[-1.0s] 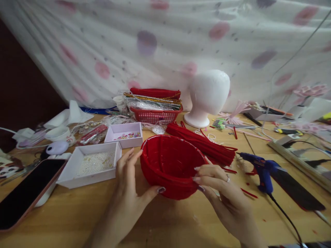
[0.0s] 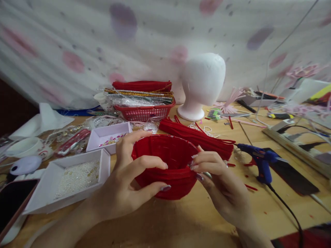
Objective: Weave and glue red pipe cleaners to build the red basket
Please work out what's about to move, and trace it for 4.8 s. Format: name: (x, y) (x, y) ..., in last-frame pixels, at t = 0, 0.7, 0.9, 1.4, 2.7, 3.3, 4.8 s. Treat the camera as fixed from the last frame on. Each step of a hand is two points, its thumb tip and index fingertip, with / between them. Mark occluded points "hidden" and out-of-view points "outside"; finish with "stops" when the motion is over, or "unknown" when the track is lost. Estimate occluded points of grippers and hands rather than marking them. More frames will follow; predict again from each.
left hand: (158, 174)/(161, 167) (159, 173)/(164, 170) (160, 173)/(166, 165) (154, 175)/(173, 171) (160, 176)/(158, 164) (162, 173)/(156, 166) (161, 178)/(170, 172)
right hand: (199, 175)/(193, 173) (200, 175)/(190, 169) (202, 176)/(190, 173) (200, 177)/(188, 171) (207, 171)/(195, 170) (205, 169)/(197, 167) (202, 177)/(190, 175)

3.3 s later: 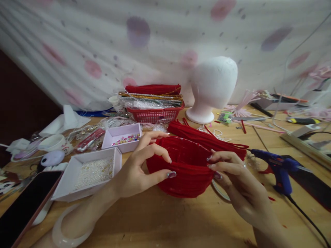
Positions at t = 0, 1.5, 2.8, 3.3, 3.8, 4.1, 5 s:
left hand: (173, 172)/(167, 165) (172, 177)/(181, 172) (171, 174)/(184, 171) (171, 178)/(185, 171) (164, 164)/(162, 155) (165, 162)/(163, 152) (170, 168)/(173, 160)
right hand: (215, 172)/(208, 168) (213, 180)/(201, 176) (205, 179)/(199, 171) (205, 180)/(197, 175) (211, 172)/(205, 168) (211, 171)/(207, 166) (209, 173)/(202, 170)

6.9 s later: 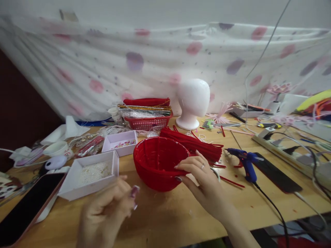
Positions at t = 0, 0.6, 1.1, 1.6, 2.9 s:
red woven pipe-cleaner basket: (161, 163) (170, 173) (168, 171) (167, 169) hidden
left hand: (136, 188)/(130, 213) (159, 205)/(141, 188) (154, 199)/(140, 190) (144, 206)/(146, 204) unknown
right hand: (179, 173)/(175, 170) (177, 242)/(167, 234) (234, 204)/(243, 202) (185, 198)/(177, 197) unknown

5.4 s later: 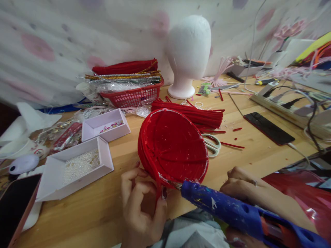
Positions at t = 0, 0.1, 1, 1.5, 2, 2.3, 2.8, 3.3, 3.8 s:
right hand: (225, 227)/(217, 204) (219, 220)/(216, 204) (229, 227)/(228, 210) unknown

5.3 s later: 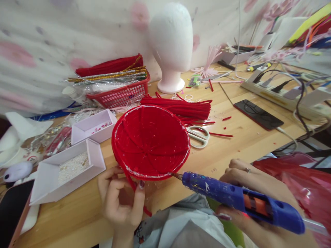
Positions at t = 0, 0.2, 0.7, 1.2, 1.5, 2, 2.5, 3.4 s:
blue hot glue gun: (233, 196) (231, 197) (222, 200) (232, 197) (234, 198) (234, 194) (236, 192) (238, 187)
right hand: (212, 204)/(223, 201) (208, 208)/(220, 199) (203, 210)/(214, 201) (212, 204)/(225, 200) (214, 203)/(225, 198) (213, 199)/(227, 199) (215, 197)/(227, 196) (215, 191)/(229, 195)

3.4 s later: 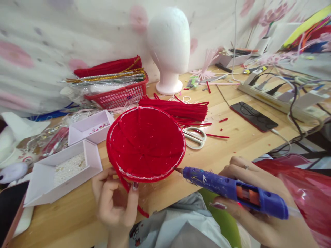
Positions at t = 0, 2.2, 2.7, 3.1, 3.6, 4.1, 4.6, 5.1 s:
red woven pipe-cleaner basket: (146, 144) (145, 142) (136, 139) (142, 134) (144, 136) (144, 136) (143, 138) (142, 138)
blue hot glue gun: (229, 188) (230, 112) stops
left hand: (133, 180)/(128, 190) (145, 181)/(115, 168) (154, 158)/(104, 137) (151, 159)/(109, 133) (151, 163)/(105, 139) (150, 164)/(104, 141) (150, 167)/(98, 145) (149, 165)/(96, 144)

